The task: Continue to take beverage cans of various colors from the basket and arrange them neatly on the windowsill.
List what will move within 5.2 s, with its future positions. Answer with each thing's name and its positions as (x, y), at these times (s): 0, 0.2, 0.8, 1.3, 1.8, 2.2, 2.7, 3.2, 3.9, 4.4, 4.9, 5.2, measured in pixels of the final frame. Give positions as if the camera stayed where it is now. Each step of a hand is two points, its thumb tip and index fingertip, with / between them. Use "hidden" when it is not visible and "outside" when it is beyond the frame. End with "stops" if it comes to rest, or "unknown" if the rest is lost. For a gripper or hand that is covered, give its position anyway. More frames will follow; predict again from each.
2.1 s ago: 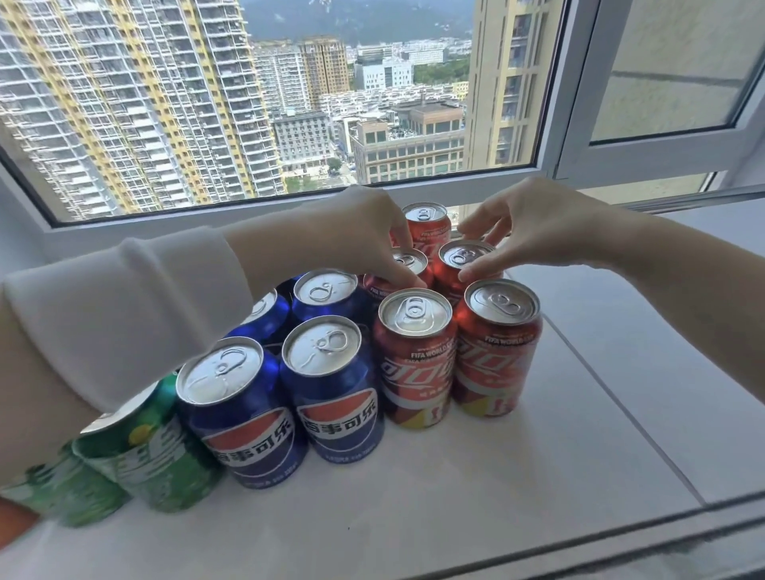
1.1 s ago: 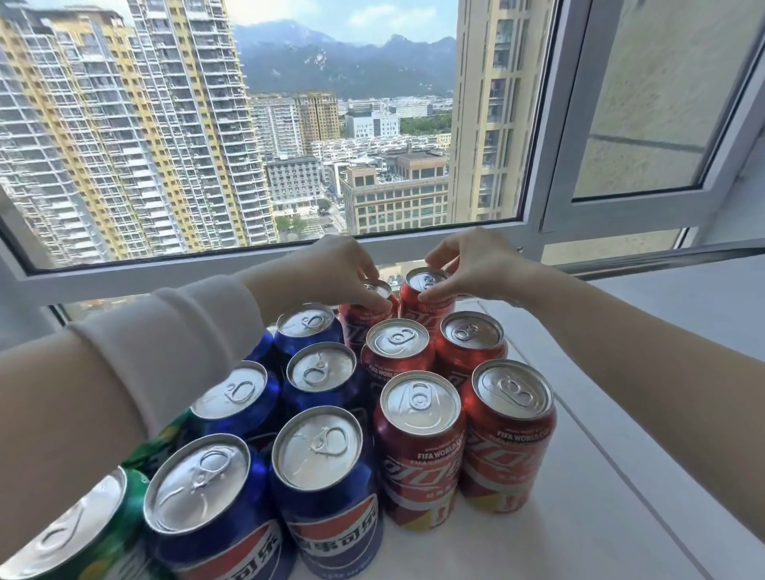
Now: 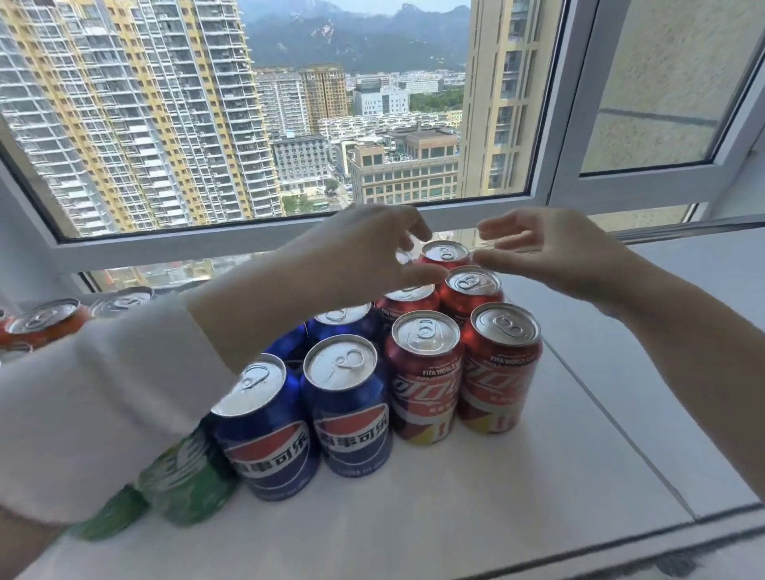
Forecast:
red Coca-Cola can: (400, 259) (400, 259) (400, 259) (400, 259) (400, 259) (400, 259) (400, 259) (400, 259) (400, 259) (400, 259) (378, 268) (377, 270)
red Coca-Cola can: (497, 368) (497, 368) (497, 370) (498, 370) (500, 384) stops
red Coca-Cola can: (423, 378) (423, 378) (426, 385) (429, 386) (429, 392) stops
left hand: (448, 275)/(434, 234) (463, 352)/(438, 291) (467, 354)/(439, 302) (471, 357)/(439, 302) (434, 335)/(408, 263) (289, 363)/(281, 315) (447, 300)/(409, 252) (512, 295)/(470, 258) (509, 292)/(474, 254) (387, 309)/(357, 273) (293, 269)/(281, 247) (345, 259)/(336, 247)
right hand: (468, 259)/(468, 228) (510, 363)/(501, 286) (510, 385)/(501, 304) (514, 396)/(510, 325) (529, 341)/(557, 262) (431, 322)/(438, 289) (595, 254)/(526, 260) (539, 279)/(461, 289) (523, 226)/(455, 246) (422, 295)/(441, 254) (360, 259)/(376, 238) (364, 278)/(368, 251)

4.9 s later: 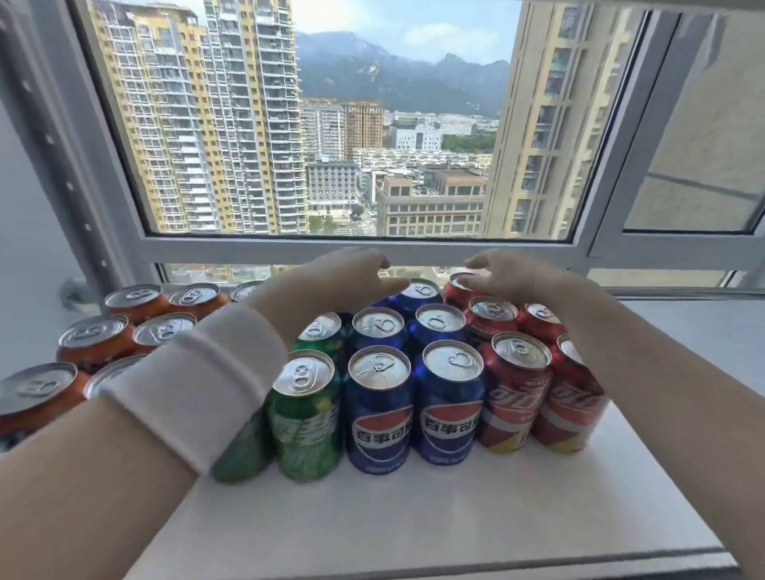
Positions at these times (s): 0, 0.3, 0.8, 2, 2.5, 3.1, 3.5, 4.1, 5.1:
green Sprite can: (313, 299) (313, 299) (313, 299) (313, 299) (313, 299) (306, 301) (305, 299) (297, 299) (297, 299)
orange Fanta can: (197, 300) (197, 300) (197, 300) (197, 300) (197, 300) (197, 300) (197, 300) (190, 301) (172, 297)
left hand: (412, 282)/(391, 263) (443, 279)/(427, 268) (472, 282)/(462, 262) (404, 287)/(398, 271) (382, 289)/(373, 272) (261, 303)/(271, 278) (262, 304)/(278, 281) (166, 302)/(172, 283) (141, 303)/(148, 275)
right hand: (452, 281)/(460, 265) (450, 298)/(450, 275) (491, 281)/(494, 261) (422, 287)/(422, 260) (389, 282)/(393, 263) (294, 310)/(292, 281) (294, 309)/(289, 278) (183, 305)/(186, 270) (186, 313)/(181, 273)

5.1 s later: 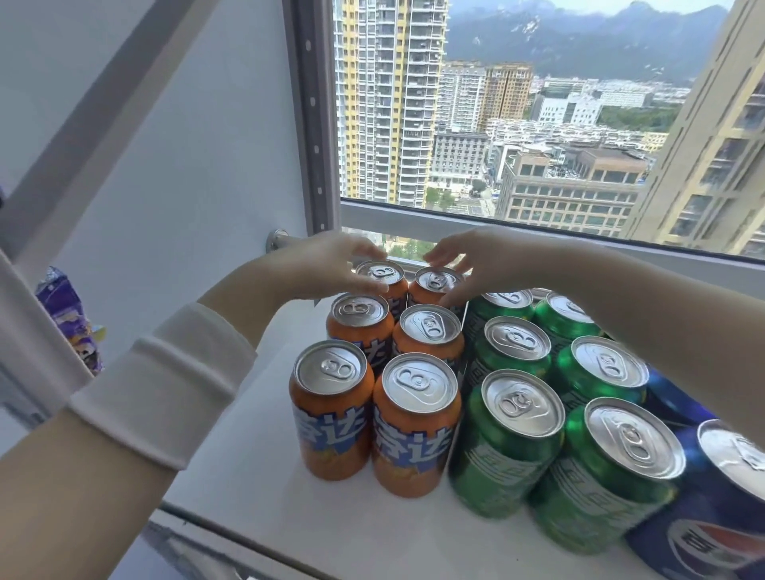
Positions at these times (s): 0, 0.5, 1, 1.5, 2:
left hand: (392, 286)/(389, 254) (402, 286)/(390, 254) (392, 328)/(395, 289) (370, 350)/(363, 276) (348, 437)/(319, 325)
right hand: (433, 306)/(420, 256) (432, 303)/(420, 247) (417, 348)/(411, 288) (385, 401)/(370, 303) (387, 444)/(377, 331)

